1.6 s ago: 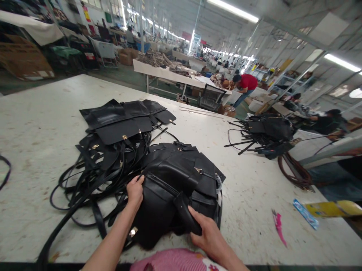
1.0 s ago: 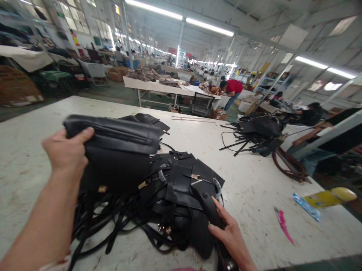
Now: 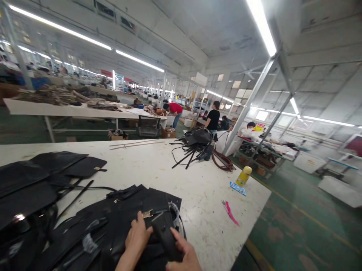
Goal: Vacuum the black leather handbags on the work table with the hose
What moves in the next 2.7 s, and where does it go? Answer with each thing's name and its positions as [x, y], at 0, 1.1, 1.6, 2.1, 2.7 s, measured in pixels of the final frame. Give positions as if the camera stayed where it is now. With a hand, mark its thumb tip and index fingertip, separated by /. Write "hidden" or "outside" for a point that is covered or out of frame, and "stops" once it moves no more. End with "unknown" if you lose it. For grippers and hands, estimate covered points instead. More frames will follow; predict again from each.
black vacuum hose with nozzle: [166, 237] hidden hidden outside outside
black leather handbag with gold zipper: [148, 215] [147, 225] [140, 232] [130, 242] [125, 256]
left hand: [147, 226]/[141, 213] [110, 247]/[103, 238] unknown

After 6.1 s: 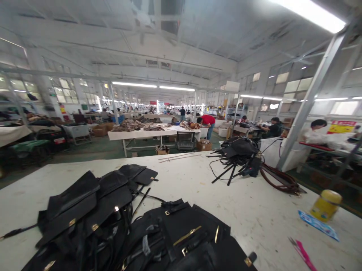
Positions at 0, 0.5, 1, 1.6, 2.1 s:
black vacuum hose with nozzle: hidden outside outside [227, 262] [235, 255]

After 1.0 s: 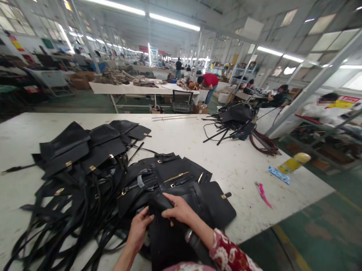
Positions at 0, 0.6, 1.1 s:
black vacuum hose with nozzle: [165, 206] [204, 195] [211, 192]
black leather handbag with gold zipper: [186, 211] [177, 219] [169, 218]
left hand: [157, 214]/[156, 203] [160, 211]/[154, 204] [136, 218]/[119, 209]
right hand: [164, 217]/[160, 196] [200, 188]/[198, 181] [211, 196]/[207, 181]

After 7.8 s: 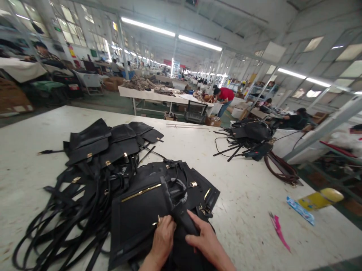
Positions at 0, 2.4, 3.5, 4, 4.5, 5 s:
black vacuum hose with nozzle: [186, 222] [134, 190] outside [158, 266] [177, 238] [179, 244]
black leather handbag with gold zipper: [141, 218] [161, 191] [149, 234] [149, 237] [149, 241] [153, 230]
left hand: [173, 224]/[176, 228] [135, 209]/[133, 193] [131, 263]/outside unknown
right hand: [189, 238]/[186, 211] [135, 201]/[133, 189] outside unknown

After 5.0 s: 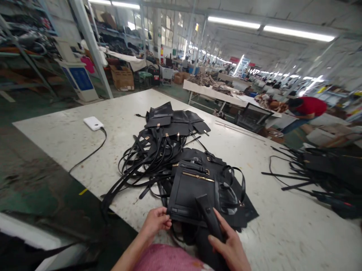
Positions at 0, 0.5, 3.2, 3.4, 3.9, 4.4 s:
black vacuum hose with nozzle: [210, 218] [188, 214] [271, 238] [260, 227] [229, 194] [220, 179]
black leather handbag with gold zipper: [192, 193] [195, 193] [176, 118] [167, 120] [164, 115] [164, 115]
black leather handbag with gold zipper: hidden hidden [212, 191] [212, 191] [203, 190] [197, 184]
left hand: [172, 215]/[170, 216] [174, 222]/[173, 219] [190, 99]/[183, 87] [192, 137]/[194, 132] [198, 184]/[200, 176] [196, 189]/[199, 179]
right hand: [212, 236]/[214, 211] [193, 234]/[190, 203] [273, 243]/[276, 237] [259, 234]/[260, 222] [230, 202]/[230, 185] [215, 174]/[215, 164]

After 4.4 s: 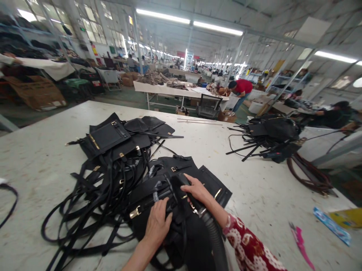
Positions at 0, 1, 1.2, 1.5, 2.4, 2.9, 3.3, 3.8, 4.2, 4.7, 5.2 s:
black vacuum hose with nozzle: [188, 190] [234, 215] [237, 237] [226, 236] [225, 242] [221, 202] [222, 187] [212, 187] [219, 205] [223, 224] [190, 215]
black leather handbag with gold zipper: [167, 207] [181, 208] [181, 208] [181, 208] [181, 208] [181, 208] [181, 208] [181, 208] [181, 208] [184, 218] [177, 240]
left hand: [168, 212]/[169, 198] [190, 213]/[193, 198] [199, 221]/[201, 203] [198, 221]/[201, 202] [197, 233]/[204, 232] [197, 214]/[200, 198] [197, 215]/[200, 200] [198, 217]/[200, 202] [171, 186]/[170, 175] [160, 194]/[158, 186] [168, 209]/[171, 202]
right hand: [182, 188]/[180, 175] [233, 217]/[235, 203] [235, 239]/[233, 219] [224, 243]/[219, 220] [226, 252]/[222, 227] [219, 198]/[218, 188] [217, 178]/[216, 174] [209, 181]/[209, 177] [218, 199]/[216, 190] [221, 226]/[221, 210] [190, 222]/[187, 199]

